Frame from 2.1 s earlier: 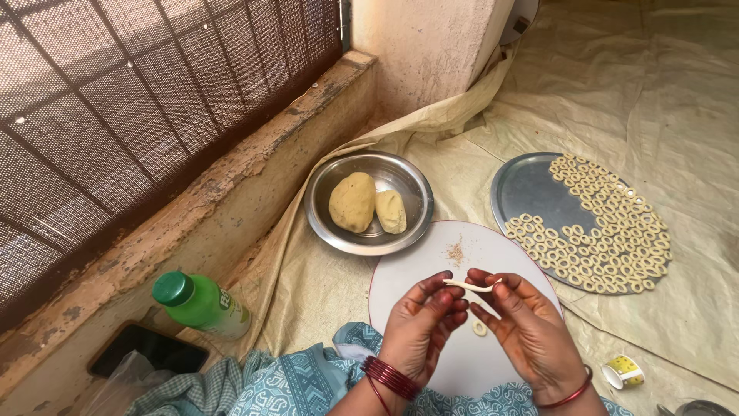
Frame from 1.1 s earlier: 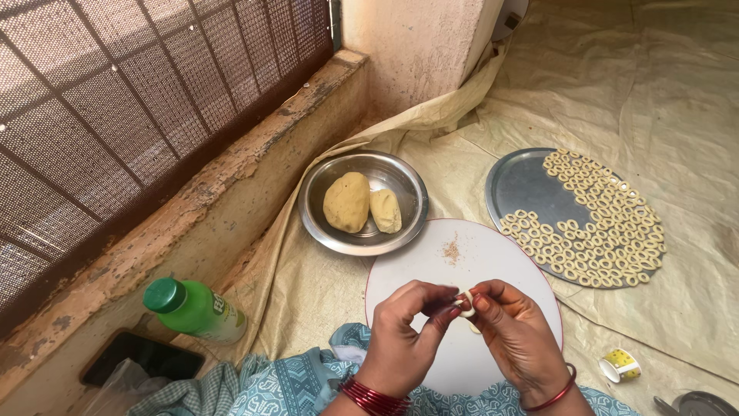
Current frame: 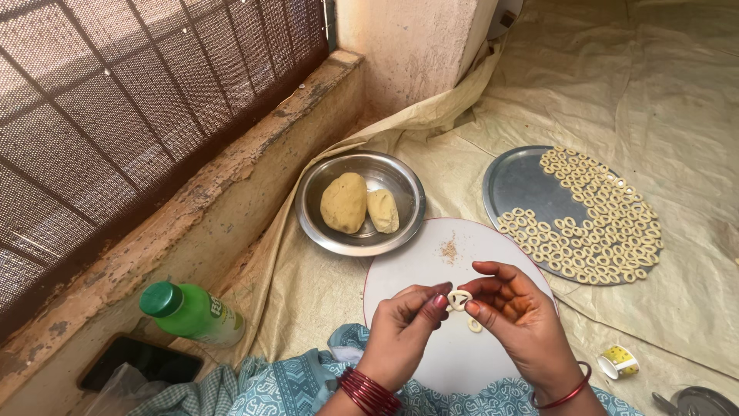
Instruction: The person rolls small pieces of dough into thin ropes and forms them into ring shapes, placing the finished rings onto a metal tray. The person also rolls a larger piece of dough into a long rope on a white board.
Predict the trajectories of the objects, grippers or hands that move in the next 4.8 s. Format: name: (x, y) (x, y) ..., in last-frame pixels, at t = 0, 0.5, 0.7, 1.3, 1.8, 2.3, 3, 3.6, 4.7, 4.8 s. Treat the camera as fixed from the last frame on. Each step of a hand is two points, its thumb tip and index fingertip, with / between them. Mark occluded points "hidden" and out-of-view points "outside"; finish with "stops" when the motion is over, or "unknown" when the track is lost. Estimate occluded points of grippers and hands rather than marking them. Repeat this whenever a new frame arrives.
dough rope shaped into a ring: (458, 300) (462, 302) (482, 289) (527, 335) (531, 333) (536, 329) stops
long dough rope shaped into a ring: hidden hidden (448, 306) (448, 306) (448, 306) (437, 315) (441, 304) (406, 303) hidden hidden
left hand: (443, 301)/(452, 291) (443, 296)/(458, 305) (431, 289)/(451, 292) (404, 267)/(423, 274) (406, 268)/(424, 273) (413, 272)/(421, 278) (429, 307)/(429, 305) (377, 255)/(406, 279) (412, 296)/(463, 287) (383, 296)/(446, 272)
right hand: (473, 307)/(473, 268) (477, 310)/(479, 263) (498, 299)/(502, 252) (539, 330)/(538, 304) (536, 308)/(535, 294) (453, 311)/(453, 304) (440, 312)/(434, 303) (446, 321)/(447, 320) (415, 362)/(395, 294) (408, 357)/(392, 296)

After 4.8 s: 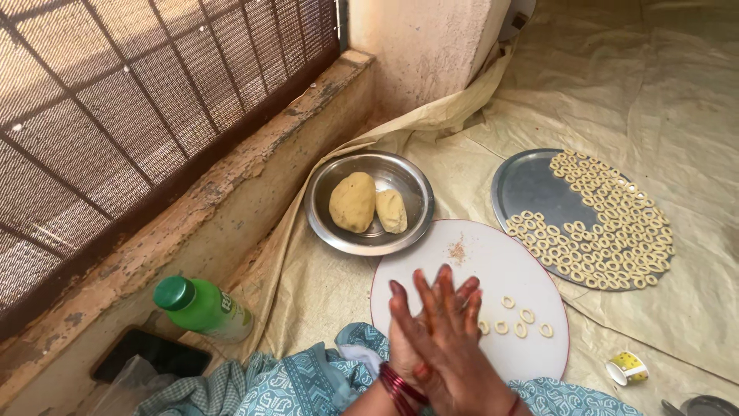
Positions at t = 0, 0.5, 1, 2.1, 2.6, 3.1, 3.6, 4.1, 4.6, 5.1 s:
long dough rope shaped into a ring: hidden hidden hidden (433, 338) (474, 371) (454, 366) hidden hidden hidden hidden
left hand: (389, 296)/(451, 271) (404, 306)/(456, 280) (407, 300)/(478, 303) (402, 289)/(458, 272) (473, 326)/(517, 318) (405, 308)/(474, 303) (385, 301)/(457, 288) (387, 298)/(443, 282) (402, 303)/(457, 292) (416, 369)/(425, 300)
right hand: (415, 355)/(399, 295) (416, 352)/(419, 287) (444, 324)/(453, 268) (440, 342)/(438, 279) (476, 324)/(469, 263) (437, 329)/(440, 275) (414, 336)/(422, 286) (399, 333)/(413, 288) (399, 308)/(449, 285) (403, 362)/(407, 314)

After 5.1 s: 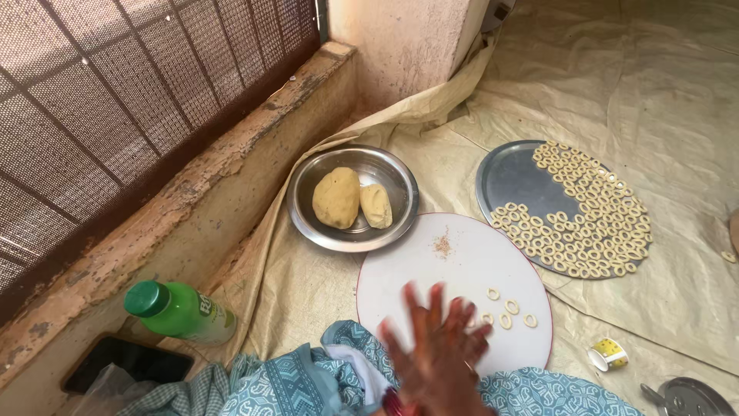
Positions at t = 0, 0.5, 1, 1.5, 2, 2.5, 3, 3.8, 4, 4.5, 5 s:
long dough rope shaped into a ring: hidden hidden (461, 363) (456, 365) (451, 367) (446, 369) (434, 368) (432, 361) (438, 371) (427, 364) (420, 351)
left hand: (402, 369)/(412, 297) (401, 306)/(464, 288) (392, 308)/(472, 291) (387, 301)/(457, 279) (388, 299)/(453, 279) (387, 298)/(486, 291) (383, 301)/(455, 284) (391, 300)/(468, 292) (383, 298)/(479, 291) (379, 303)/(458, 283) (355, 288)/(442, 263)
right hand: (389, 362)/(393, 313) (436, 327)/(424, 271) (445, 308)/(455, 256) (413, 324)/(418, 270) (424, 314)/(430, 265) (496, 294)/(520, 245) (427, 314)/(445, 267) (433, 308)/(452, 259) (483, 292)/(511, 244) (422, 319)/(441, 269) (466, 308)/(469, 265)

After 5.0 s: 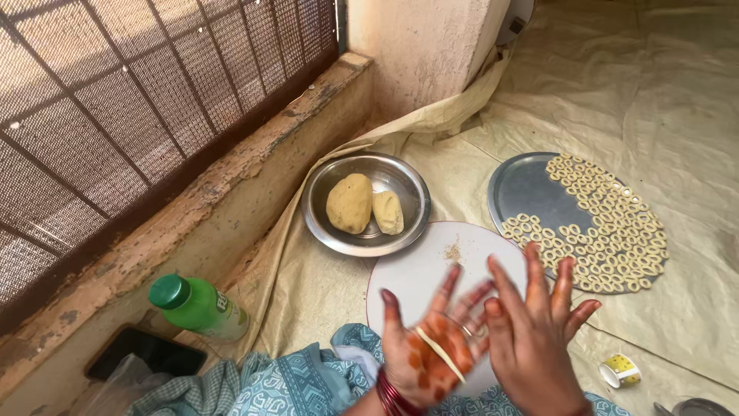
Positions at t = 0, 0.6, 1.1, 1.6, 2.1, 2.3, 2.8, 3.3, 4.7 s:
long dough rope shaped into a ring: (440, 354) (445, 339) (450, 327) (483, 318) (472, 317) (467, 312) (472, 309) stops
left hand: (377, 288)/(463, 268) (361, 293)/(436, 252) (376, 284)/(464, 268) (442, 302)/(479, 289) (452, 304)/(457, 296) (444, 297)/(447, 286) (449, 303)/(457, 289) (457, 324)/(464, 308) (459, 311)/(464, 293)
right hand: (486, 313)/(491, 272) (420, 366)/(451, 299) (468, 344)/(465, 320) (495, 324)/(486, 297) (489, 333)/(475, 303) (479, 338)/(469, 313) (485, 319)/(490, 288) (490, 323)/(485, 301) (492, 318)/(500, 282)

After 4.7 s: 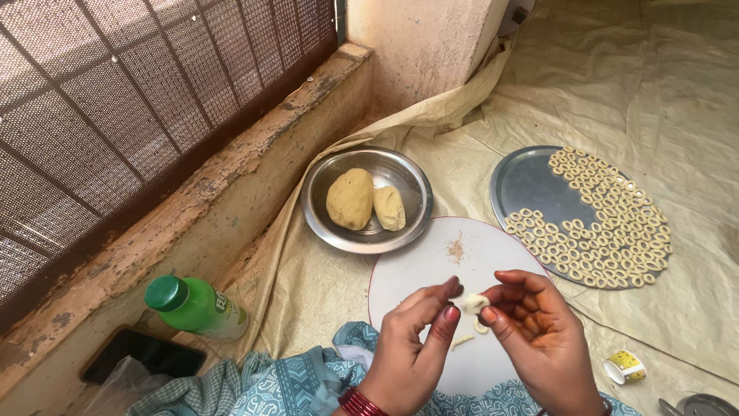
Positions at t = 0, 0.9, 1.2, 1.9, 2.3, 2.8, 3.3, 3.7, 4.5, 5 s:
long dough rope shaped into a ring: (473, 304) (462, 312) (459, 312) (460, 309) (466, 304) (468, 300) (460, 315) (471, 313) (530, 343) (533, 344)
left hand: (456, 310)/(461, 291) (450, 309)/(460, 313) (459, 317)/(462, 314) (455, 314)/(466, 310) (457, 315)/(469, 310) (449, 308)/(464, 307) (446, 307)/(452, 314) (421, 280)/(449, 298) (396, 246)/(414, 258) (402, 247)/(420, 260)
right hand: (490, 316)/(497, 278) (476, 320)/(485, 273) (475, 321)/(483, 272) (470, 321)/(476, 275) (477, 314)/(484, 271) (479, 312)/(487, 270) (470, 324)/(475, 274) (489, 318)/(492, 269) (536, 338)/(537, 329) (532, 324)/(529, 316)

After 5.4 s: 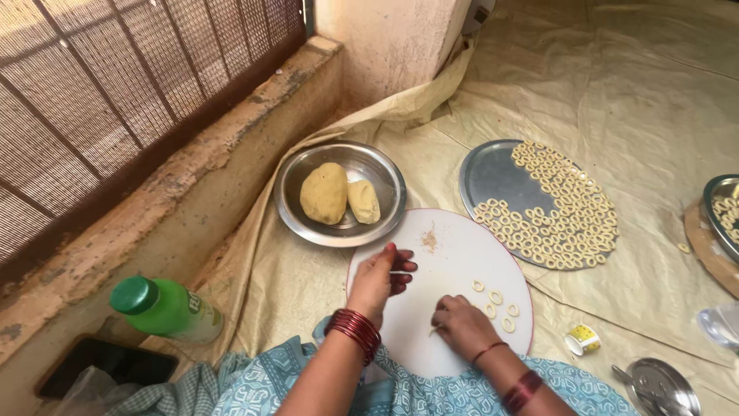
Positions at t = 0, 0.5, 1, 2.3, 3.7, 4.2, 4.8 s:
short dough strip: (435, 330) (453, 327) (466, 355) (476, 303) (486, 310) (481, 296) (480, 302)
left hand: (390, 245)/(411, 259) (394, 268)/(471, 261) (421, 300)/(479, 290) (440, 286)/(474, 280) (465, 319)/(473, 296) (459, 306)/(465, 295) (458, 317)/(458, 311)
right hand: (438, 327)/(435, 323) (468, 311)/(463, 290) (450, 327)/(465, 273) (485, 301)/(475, 294) (478, 312)/(468, 301) (477, 312)/(473, 291) (475, 319)/(463, 301)

